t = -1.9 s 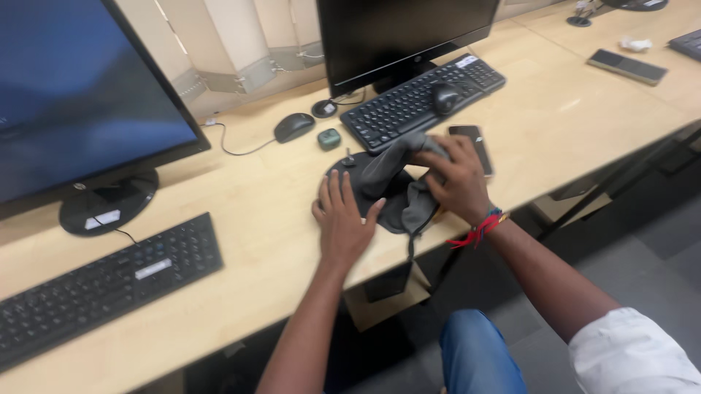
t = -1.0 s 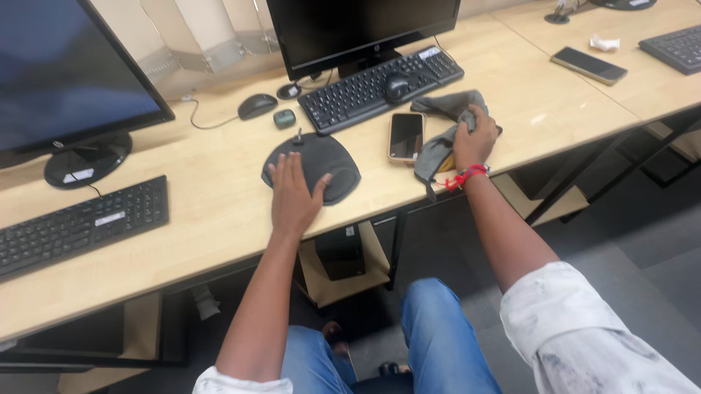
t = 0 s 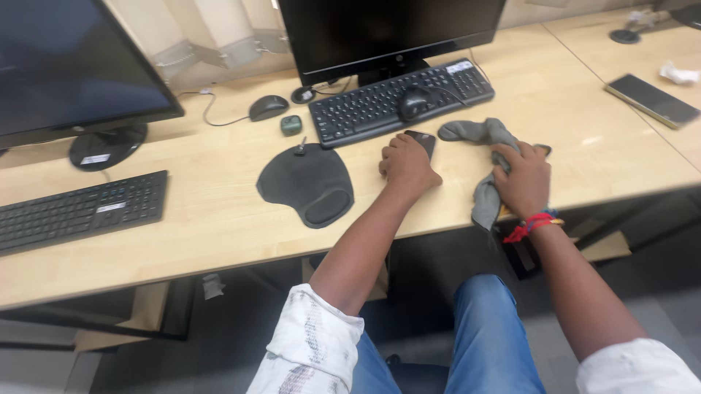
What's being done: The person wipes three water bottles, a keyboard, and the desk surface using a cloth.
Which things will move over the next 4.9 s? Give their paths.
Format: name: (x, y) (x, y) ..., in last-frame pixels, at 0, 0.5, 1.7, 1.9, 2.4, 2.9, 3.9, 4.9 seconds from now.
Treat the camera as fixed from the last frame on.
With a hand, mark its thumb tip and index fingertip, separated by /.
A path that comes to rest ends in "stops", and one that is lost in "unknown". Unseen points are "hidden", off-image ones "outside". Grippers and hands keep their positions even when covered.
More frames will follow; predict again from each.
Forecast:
gray and yellow cloth: (495, 156) (490, 162) (473, 179) (471, 177) (446, 167) (464, 190) (551, 160) (676, 146)
smartphone in tan case: (416, 151) (334, 133) (229, 179) (229, 179) (229, 179) (229, 179) (229, 179) hidden
black wired mouse: (414, 103) (414, 103) (429, 101) (431, 101) (555, 130) stops
black smartphone in olive case: (652, 101) (652, 101) (652, 101) (652, 101) (652, 101) (652, 101) (652, 101) (614, 109)
left hand: (431, 183)/(391, 141) (351, 163)/(306, 124) (438, 114)/(405, 88) (449, 107)/(426, 99) (576, 135)/(536, 112) (505, 109)/(477, 86) (470, 158)/(464, 137) (624, 118)/(569, 84)
right hand: (495, 169)/(493, 149) (496, 176)/(493, 154) (480, 198)/(460, 184) (477, 199)/(461, 183) (459, 211)/(446, 186) (462, 200)/(458, 187) (578, 153)/(563, 142) (696, 157)/(685, 144)

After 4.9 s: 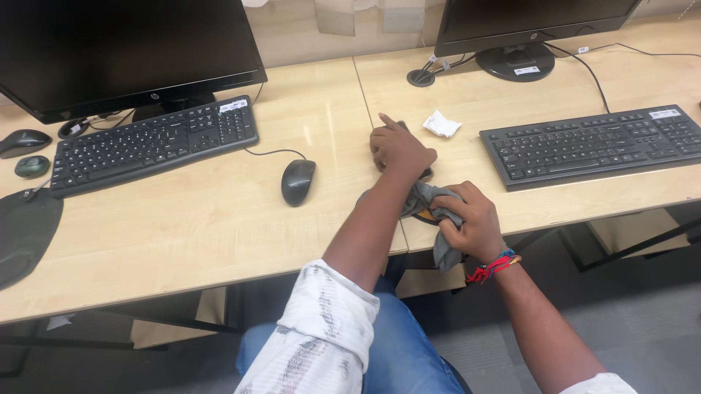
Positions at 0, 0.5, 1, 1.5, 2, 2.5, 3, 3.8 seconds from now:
gray and yellow cloth: (429, 205) (430, 200) (443, 198) (441, 198) (452, 202) (581, 122) (698, 88) (583, 139)
black smartphone in olive case: (403, 150) (326, 121) (312, 119) stops
crumpled white tissue: (441, 125) (441, 125) (441, 125) (394, 103) (366, 101) stops
left hand: (429, 157)/(377, 115) (349, 123)/(295, 88) (429, 107)/(416, 105) (377, 103)/(371, 97) (418, 127)/(402, 107) (545, 160)/(508, 116) (568, 185)/(503, 122) (567, 189)/(499, 129)
right hand: (447, 218)/(436, 203) (457, 213)/(446, 197) (462, 212)/(452, 196) (467, 213)/(455, 198) (476, 214)/(465, 200) (566, 152)/(559, 126) outside (584, 124)/(578, 91)

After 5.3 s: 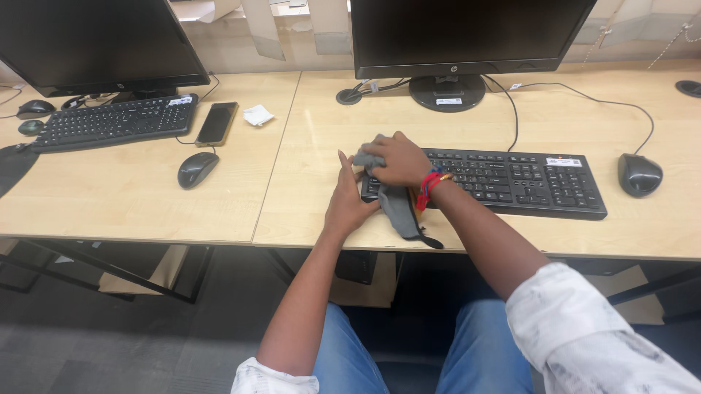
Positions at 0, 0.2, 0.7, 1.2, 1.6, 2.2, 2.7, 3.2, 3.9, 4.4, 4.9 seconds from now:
gray and yellow cloth: (390, 192) (397, 199) (416, 197) (422, 193) (397, 194) (559, 182) (531, 165) (538, 170) (549, 196) (592, 179) (548, 161)
left hand: (389, 202)/(336, 150) (394, 208)/(337, 153) (391, 208)/(341, 149) (388, 210)/(349, 156) (377, 220)/(358, 143) (370, 220)/(361, 141) (369, 215)/(358, 141) (372, 215)/(359, 141) (369, 216)/(353, 142) stops
right hand: (382, 171)/(366, 150) (389, 186)/(372, 178) (419, 193)/(398, 188) (421, 203)/(408, 190) (379, 185)/(373, 161) (560, 168)/(570, 152) (528, 161)/(529, 142) (501, 174)/(513, 159) (553, 166)/(578, 150) (585, 185)/(603, 162) (554, 144)/(565, 135)

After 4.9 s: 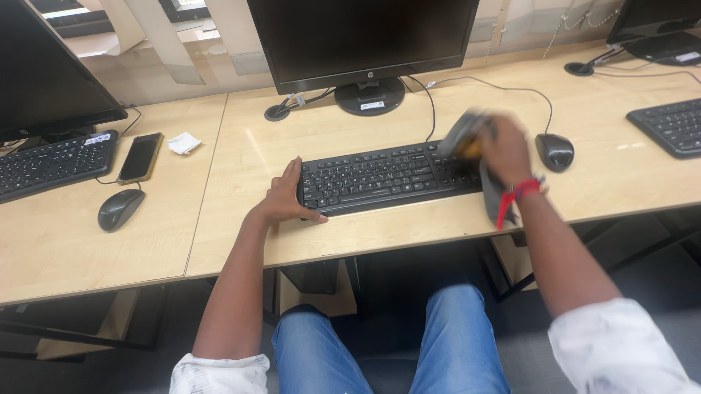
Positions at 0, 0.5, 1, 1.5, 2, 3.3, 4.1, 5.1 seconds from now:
gray and yellow cloth: (476, 148) (418, 148) (405, 148) (348, 160) (568, 197) (315, 178) (452, 221) (485, 168)
left hand: (322, 226)/(295, 158) (328, 223)/(293, 158) (333, 219)/(286, 155) (337, 215)/(286, 156) (332, 216)/(288, 159) (243, 166)/(265, 156) (313, 177)/(279, 152) (380, 213)/(360, 141)
right hand: (477, 131)/(486, 122) (370, 141)/(376, 140) (364, 146)/(375, 137) (310, 161)/(313, 155) (513, 176)/(524, 173) (298, 148)/(299, 139) (439, 214)/(430, 207) (461, 126)/(467, 126)

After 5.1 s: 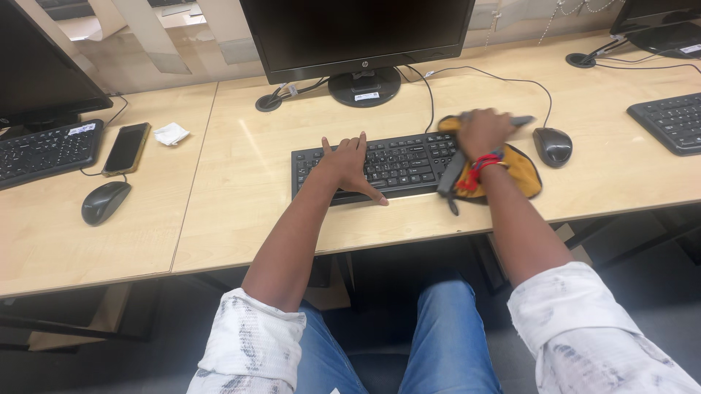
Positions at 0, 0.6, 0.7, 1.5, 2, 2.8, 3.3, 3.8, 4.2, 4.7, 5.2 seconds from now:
gray and yellow cloth: (487, 164) (501, 197) (511, 200) (502, 190) (508, 151) (495, 117) (467, 121) (326, 125) (389, 120) (370, 117) (328, 134)
black keyboard: (401, 167) (401, 167) (401, 167) (393, 161) (396, 141) (378, 118) (373, 129) (371, 125) (366, 123) (370, 119) (371, 117)
left hand: (380, 211)/(360, 135) (377, 209)/(360, 136) (356, 208)/(336, 134) (312, 201)/(300, 172) (306, 167)/(287, 148) (261, 115)/(278, 128) (267, 122)/(288, 133) (268, 126)/(289, 131) (271, 123)/(293, 134) (265, 125)/(291, 126) (259, 129)/(289, 132)
right hand: (464, 120)/(470, 121) (506, 153)/(511, 146) (531, 156)/(536, 151) (506, 147)/(519, 145) (516, 107)/(509, 106) (487, 65)/(496, 64) (457, 79)/(467, 82) (306, 137)/(307, 126) (388, 125)/(390, 117) (353, 120)/(361, 86) (309, 147)/(295, 135)

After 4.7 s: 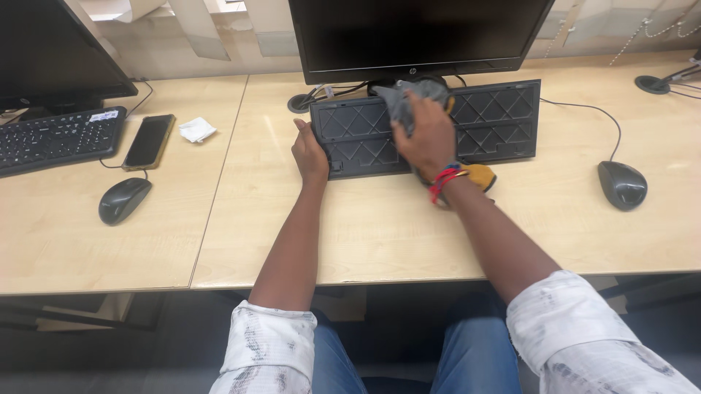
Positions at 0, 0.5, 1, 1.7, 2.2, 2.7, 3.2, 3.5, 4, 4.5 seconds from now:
gray and yellow cloth: (418, 120) (369, 137) (386, 173) (420, 188) (449, 177) (452, 178) (441, 172) (440, 177) (429, 174) (418, 189)
left hand: (297, 120)/(322, 121) (288, 121)/(318, 125) (283, 127)/(322, 121) (312, 119)/(321, 117) (317, 117)/(321, 121) (320, 115)/(323, 123) stops
right hand: (398, 123)/(412, 85) (346, 149)/(332, 134) (342, 182)/(322, 152) (356, 184)/(367, 174) (399, 157)/(393, 136) (399, 159)/(390, 139) (429, 136)/(420, 125) (391, 162)/(388, 148) (368, 147)/(366, 134) (366, 147)/(375, 141)

